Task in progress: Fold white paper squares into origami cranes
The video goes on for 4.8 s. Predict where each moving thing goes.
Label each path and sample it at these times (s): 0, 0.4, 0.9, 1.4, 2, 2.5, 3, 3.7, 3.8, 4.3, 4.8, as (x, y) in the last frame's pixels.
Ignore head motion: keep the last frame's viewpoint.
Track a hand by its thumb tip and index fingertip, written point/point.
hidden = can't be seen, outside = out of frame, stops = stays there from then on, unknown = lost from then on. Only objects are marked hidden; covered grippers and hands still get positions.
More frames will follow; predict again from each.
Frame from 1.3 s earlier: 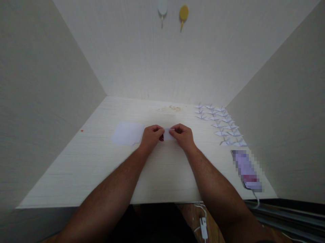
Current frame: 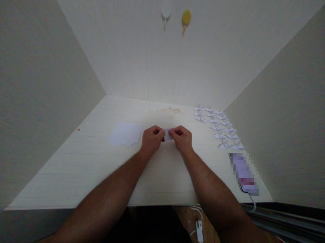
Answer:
left hand: (164, 131)/(164, 135) (162, 130)/(162, 133) (162, 130)/(162, 133) (163, 129)/(162, 133) (167, 131)/(165, 130) (166, 131)/(165, 130) (166, 130)/(164, 128) (166, 131)/(165, 127) (167, 132)/(166, 128) (168, 133)/(163, 128) (159, 126)/(156, 124)
right hand: (169, 130)/(171, 132) (170, 132)/(170, 130) (169, 135)/(169, 134) (170, 135)/(167, 133) (167, 134)/(168, 134) (167, 133)/(171, 136) (167, 133)/(172, 136) (166, 135)/(169, 137) (166, 136)/(168, 139) (166, 135)/(170, 141) (166, 137)/(170, 141)

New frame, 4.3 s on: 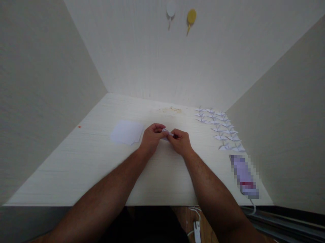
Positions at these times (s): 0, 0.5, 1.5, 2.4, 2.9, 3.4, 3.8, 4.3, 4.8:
left hand: (169, 132)/(164, 128) (161, 125)/(157, 123) (169, 133)/(167, 133) (169, 135)/(167, 132) (167, 137)/(166, 132) (168, 132)/(164, 131) (168, 132)/(169, 129) (168, 132)/(166, 131) (170, 136)/(167, 137)
right hand: (167, 134)/(171, 141) (167, 137)/(171, 141) (166, 136)/(169, 140) (167, 135)/(172, 140) (169, 134)/(171, 134) (172, 134)/(173, 131) (171, 135)/(174, 130) (170, 136)/(171, 135) (171, 136)/(173, 135)

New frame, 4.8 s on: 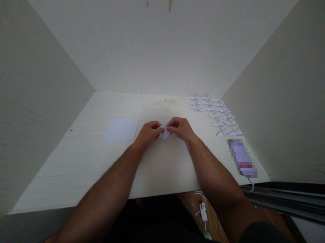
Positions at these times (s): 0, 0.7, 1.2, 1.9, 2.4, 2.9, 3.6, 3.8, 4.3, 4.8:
folded white paper square: (165, 131) (166, 131) (166, 130) (166, 130) (165, 128) (164, 127) (162, 127) (161, 125) stops
left hand: (165, 129)/(163, 130) (167, 129)/(164, 132) (167, 130)/(164, 132) (167, 129)/(164, 131) (165, 127)/(163, 130) (164, 125)/(163, 127) (162, 124)/(161, 128) (161, 123)/(160, 127) stops
right hand: (166, 129)/(168, 127) (167, 127)/(168, 126) (167, 128)/(168, 126) (167, 127)/(167, 125) (165, 126)/(166, 121) (164, 125)/(167, 127) (163, 125)/(167, 128) stops

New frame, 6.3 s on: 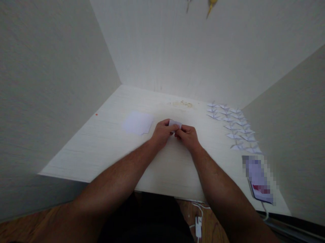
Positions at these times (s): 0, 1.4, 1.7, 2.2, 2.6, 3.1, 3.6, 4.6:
left hand: (179, 126)/(175, 127) (178, 125)/(174, 127) (177, 124)/(172, 127) (177, 121)/(172, 126) (177, 120)/(173, 126) (180, 128)/(177, 123) (179, 126)/(176, 124) (176, 124)/(176, 124)
right hand: (175, 129)/(176, 136) (176, 126)/(177, 133) (175, 125)/(175, 133) (176, 126)/(177, 132) (178, 124)/(178, 129) (179, 127)/(180, 119) (179, 125)/(179, 127) (180, 126)/(178, 121)

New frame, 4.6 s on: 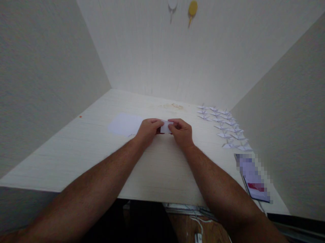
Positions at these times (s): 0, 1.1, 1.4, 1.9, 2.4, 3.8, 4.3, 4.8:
right hand: (170, 125)/(168, 121) (169, 127)/(164, 127) (169, 127)/(164, 126) (169, 127)/(168, 126) (171, 123)/(170, 123) (168, 125)/(168, 129) stops

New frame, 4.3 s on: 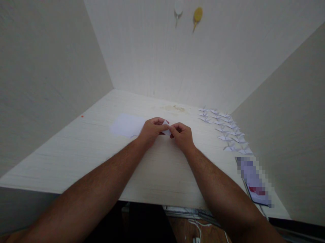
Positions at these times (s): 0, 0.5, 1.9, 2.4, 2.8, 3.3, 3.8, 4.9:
right hand: (169, 127)/(170, 130) (170, 127)/(170, 131) (169, 127)/(171, 132) (169, 126)/(168, 131) (169, 127)/(167, 131) (169, 127)/(168, 133) (171, 125)/(171, 124) (213, 149)/(226, 144)

